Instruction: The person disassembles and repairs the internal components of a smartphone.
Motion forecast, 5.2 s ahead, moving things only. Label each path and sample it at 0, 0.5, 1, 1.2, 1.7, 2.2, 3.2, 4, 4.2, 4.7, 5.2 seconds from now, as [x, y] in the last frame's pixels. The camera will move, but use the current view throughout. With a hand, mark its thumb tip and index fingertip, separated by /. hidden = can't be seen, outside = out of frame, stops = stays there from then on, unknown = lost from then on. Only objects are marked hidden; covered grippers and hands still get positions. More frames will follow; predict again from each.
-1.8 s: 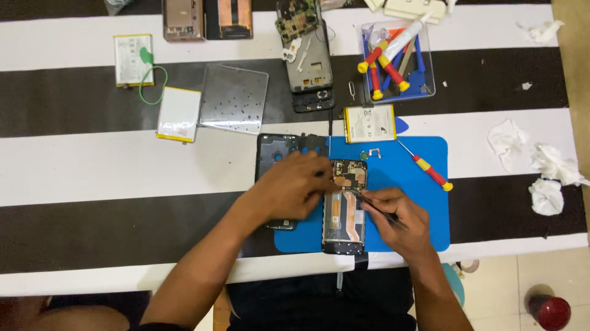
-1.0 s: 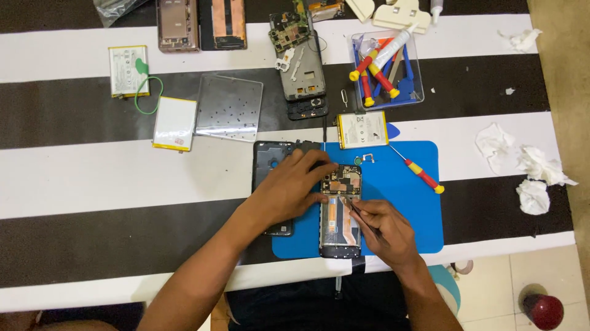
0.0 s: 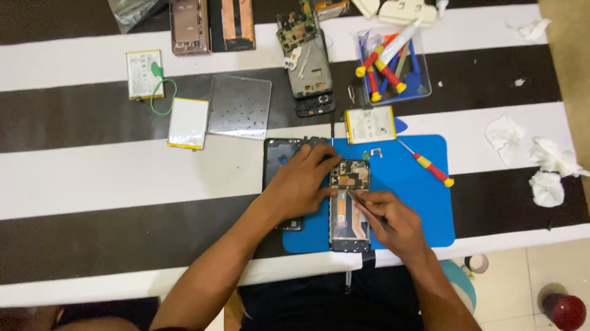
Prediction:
metal tweezers: [371, 215] [370, 216] [372, 201] [374, 202] [401, 197] [422, 190] [370, 198] [366, 218] [367, 222] [373, 218] [410, 172]
left hand: [333, 197]/[338, 161] [333, 196]/[338, 161] [333, 196]/[339, 160] [333, 195]/[338, 160] [319, 156]/[316, 151] [306, 150]/[301, 145] [313, 192]/[335, 186] [317, 218]/[330, 203] [333, 223]/[336, 200] [334, 221]/[338, 199] [348, 238]/[335, 199]
right hand: [357, 208]/[370, 209] [357, 209]/[372, 213] [358, 198]/[370, 198] [358, 198]/[371, 198] [383, 192]/[398, 193] [398, 177]/[412, 179] [353, 200]/[360, 194] [350, 209]/[362, 210] [351, 213]/[365, 216] [360, 210]/[372, 211] [389, 172]/[394, 166]

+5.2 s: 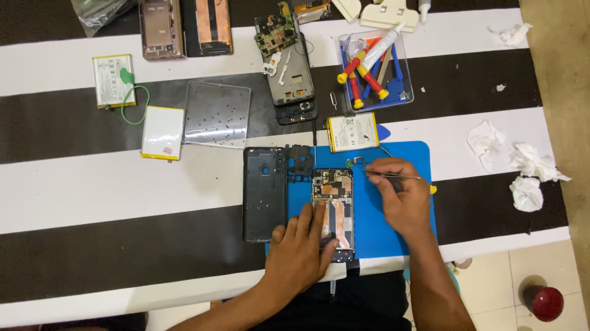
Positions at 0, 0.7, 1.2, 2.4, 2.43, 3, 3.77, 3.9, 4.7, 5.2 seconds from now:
opened smartphone with exposed circuit board: [333, 215] [332, 214] [333, 215] [334, 217] [333, 217] [330, 216] [357, 250] [343, 241] [337, 221] [336, 217]
metal tweezers: [394, 176] [387, 179] [387, 191] [413, 198] [415, 198] [422, 198] [428, 195] [421, 192] [403, 180] [385, 179]
black phone back cover: [265, 194] [265, 194] [265, 194] [265, 194] [265, 194] [265, 194] [265, 194] [265, 194] [265, 194] [251, 193]
left hand: [334, 243]/[319, 203] [341, 250]/[317, 205] [334, 245]/[317, 204] [330, 218]/[353, 210] [332, 218]/[355, 211] [333, 219]/[343, 216] [320, 267]/[351, 225] [324, 268]/[341, 220] [332, 250]/[335, 202] [277, 238]/[271, 207]
right hand: [372, 176]/[378, 169] [375, 180]/[385, 174] [372, 190]/[381, 184] [398, 198]/[403, 191] [399, 198]/[405, 190] [407, 199]/[414, 190] [411, 196]/[419, 188] [408, 192]/[415, 184] [391, 183]/[431, 162] [378, 183]/[410, 162]

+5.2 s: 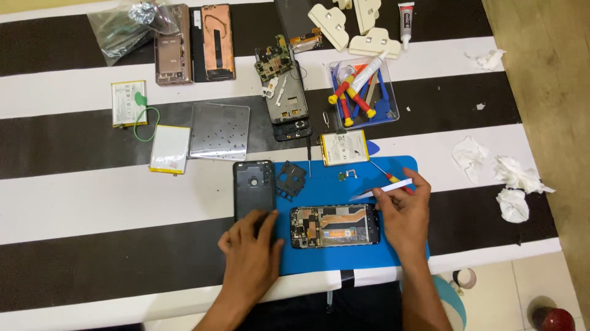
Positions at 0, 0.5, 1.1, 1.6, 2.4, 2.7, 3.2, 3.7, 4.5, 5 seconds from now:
opened smartphone with exposed circuit board: [335, 225] [335, 225] [335, 225] [335, 225] [335, 225] [335, 225] [335, 225] [340, 223] [334, 212] [334, 210]
metal tweezers: [383, 189] [380, 190] [376, 189] [377, 189] [376, 189] [373, 189] [374, 189] [384, 181] [381, 179] [368, 175]
black plastic motherboard cover: [290, 179] [286, 174] [281, 168] [290, 165] [289, 173] stops
black phone back cover: [254, 197] [244, 183] [236, 189] [245, 197] stops
left hand: [280, 246]/[275, 216] [277, 211]/[290, 188] [289, 204]/[301, 186] [298, 201]/[302, 190] [273, 153]/[278, 143] [277, 146]/[282, 140] [294, 160]/[295, 147] [316, 255]/[311, 195] [313, 240]/[309, 189] [313, 237]/[308, 188]
right hand: [376, 193]/[406, 173] [376, 195]/[399, 172] [375, 195]/[398, 171] [373, 194]/[397, 171] [373, 197]/[397, 172] [370, 196]/[394, 172] [378, 192]/[392, 173] [388, 184]/[409, 160] [374, 185]/[401, 158] [358, 182]/[367, 170]

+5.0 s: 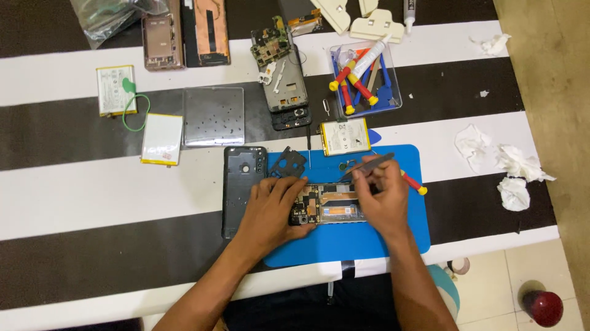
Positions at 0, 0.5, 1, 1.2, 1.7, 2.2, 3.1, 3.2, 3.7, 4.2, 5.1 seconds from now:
opened smartphone with exposed circuit board: [332, 203] [333, 195] [332, 191] [331, 193] stops
metal tweezers: [368, 166] [375, 174] [415, 166] [402, 182] [398, 181] [386, 182] stops
red and yellow screwdriver: [406, 177] [406, 177] [406, 177] [406, 177] [406, 177] [404, 182] [438, 177] [432, 178] [426, 175] [419, 176] [403, 171]
right hand: [356, 174]/[366, 161] [362, 176]/[380, 163] [400, 165]/[422, 147] [395, 183]/[414, 160] [383, 191]/[393, 175] [402, 193]/[415, 179] [426, 175]/[454, 155] [422, 176]/[446, 155] [414, 174]/[442, 160] [400, 177]/[434, 163] [385, 173]/[420, 157]

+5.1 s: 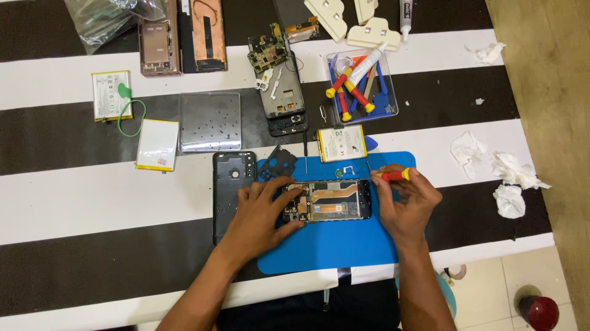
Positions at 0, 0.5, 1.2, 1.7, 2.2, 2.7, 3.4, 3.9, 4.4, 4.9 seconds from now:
right hand: [378, 178]/[411, 162] [376, 175]/[400, 156] [375, 176]/[399, 160] [379, 173]/[404, 163] [380, 173]/[406, 163] [381, 173]/[407, 163] [385, 175]/[404, 165] [390, 177]/[412, 171] [390, 173]/[410, 162] [380, 172]/[404, 159]

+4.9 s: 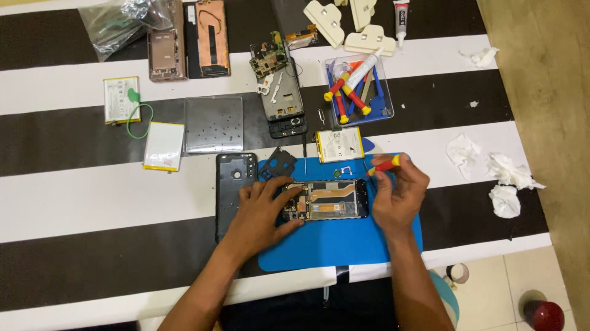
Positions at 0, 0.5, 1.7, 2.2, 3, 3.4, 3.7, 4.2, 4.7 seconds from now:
red and yellow screwdriver: [382, 167] [381, 167] [388, 166] [388, 168] [396, 173] [398, 177] [397, 178] [398, 178] [392, 175]
right hand: [377, 169]/[400, 156] [381, 170]/[399, 158] [378, 170]/[407, 157] [384, 171]/[408, 159] [384, 175]/[421, 165] [383, 175]/[418, 170] [382, 175]/[418, 170] [381, 174]/[420, 172] [386, 177]/[411, 163]

